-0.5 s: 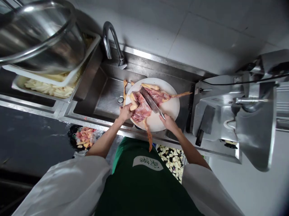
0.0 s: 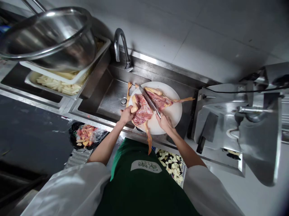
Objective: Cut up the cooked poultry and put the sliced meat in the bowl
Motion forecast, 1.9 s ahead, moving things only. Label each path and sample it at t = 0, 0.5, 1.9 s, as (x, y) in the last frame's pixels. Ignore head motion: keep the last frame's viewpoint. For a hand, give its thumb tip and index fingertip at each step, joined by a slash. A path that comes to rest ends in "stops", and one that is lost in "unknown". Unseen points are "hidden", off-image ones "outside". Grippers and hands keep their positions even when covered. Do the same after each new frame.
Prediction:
steel cleaver: (149, 101) (150, 101) (158, 114)
right hand: (156, 114)/(159, 114) (156, 114)/(159, 114) (168, 129)/(170, 130)

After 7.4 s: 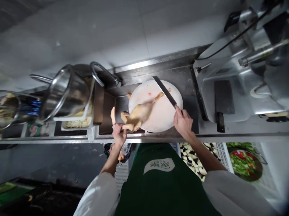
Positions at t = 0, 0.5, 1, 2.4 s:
steel cleaver: (166, 93) (142, 99) hidden (116, 90)
poultry half with leg: (141, 113) (108, 116) (109, 111) (117, 95)
faucet lever: (119, 84) (119, 84) (122, 90) hidden
left hand: (125, 127)/(125, 126) (100, 129)/(101, 128) (104, 119)/(106, 118) (110, 97)/(113, 98)
right hand: (177, 115)/(176, 106) (158, 107)/(159, 102) (115, 87)/(119, 87) (119, 102)/(121, 101)

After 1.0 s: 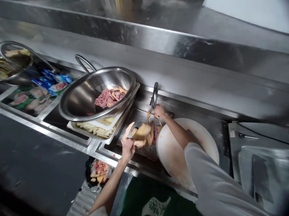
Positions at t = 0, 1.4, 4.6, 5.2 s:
poultry half with leg: (142, 133) (154, 117) (157, 116) (156, 118)
left hand: (134, 141)/(137, 141) (148, 118)/(150, 119) (149, 106)/(147, 109) (154, 111)/(155, 115)
right hand: (154, 108)/(155, 108) (151, 124)/(153, 123) (168, 106)/(167, 112) (163, 106)/(163, 113)

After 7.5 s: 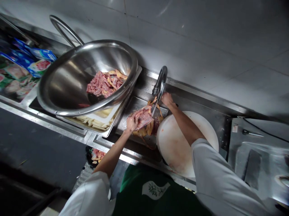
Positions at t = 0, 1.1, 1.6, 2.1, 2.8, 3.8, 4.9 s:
steel cleaver: hidden (187, 140) (181, 138) (176, 137) (233, 182) (226, 169) (190, 154)
poultry half with leg: (143, 118) (133, 149) (127, 150) (136, 144) (211, 151) (206, 153) (194, 152)
faucet lever: (163, 97) (157, 93) stops
left hand: (139, 115)/(138, 111) (128, 150)/(126, 141) (122, 151)/(120, 144) (130, 146)/(128, 136) (207, 157)/(204, 145) (195, 159)/(194, 158) (179, 163)/(178, 163)
right hand: (160, 95)/(161, 96) (175, 150)/(177, 154) unknown

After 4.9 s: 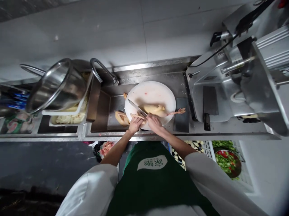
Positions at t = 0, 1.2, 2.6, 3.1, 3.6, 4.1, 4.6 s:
steel cleaver: (139, 109) (144, 106) (129, 102) (155, 104) (149, 100) (145, 100) (138, 103)
poultry half with leg: (153, 110) (155, 113) (122, 102) (149, 100) (158, 112) (156, 112) (152, 114)
left hand: (142, 122)/(144, 123) (146, 118)/(147, 119) (125, 113)/(126, 115) (141, 107)/(143, 110) (142, 117)/(144, 119) (136, 120)/(138, 122) (136, 120)/(140, 122)
right hand: (150, 119)/(149, 118) (153, 118)/(154, 117) (139, 111)/(141, 109) (161, 116)/(163, 117) (151, 116)/(152, 115) (149, 112)/(151, 112) (143, 115)/(145, 115)

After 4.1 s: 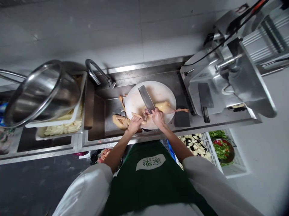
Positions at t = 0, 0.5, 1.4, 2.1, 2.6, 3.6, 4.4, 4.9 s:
steel cleaver: (147, 99) (141, 102) (138, 93) (140, 94) (142, 101) (144, 111) (148, 112) (151, 113)
poultry half with leg: (160, 109) (157, 112) (155, 113) (157, 113) (160, 115) stops
poultry half with leg: (120, 122) (120, 122) (120, 122) (120, 122) (120, 122) hidden (117, 122) (113, 129)
poultry wing piece: hidden hidden hidden (138, 120) (137, 122) (128, 106) (140, 93) (140, 93)
left hand: (141, 120)/(143, 122) (141, 120)/(144, 121) (139, 121)/(143, 120) (137, 124)/(141, 123) (137, 125)/(140, 123) (124, 112)/(128, 110) (120, 119)/(119, 120) (124, 114)/(126, 111)
right hand: (153, 111)/(154, 111) (148, 114)/(149, 114) (145, 112)/(147, 112) (145, 113)/(147, 114) (148, 114)/(150, 113) (148, 120)/(149, 118) (148, 122)/(152, 125) (149, 122)/(152, 126)

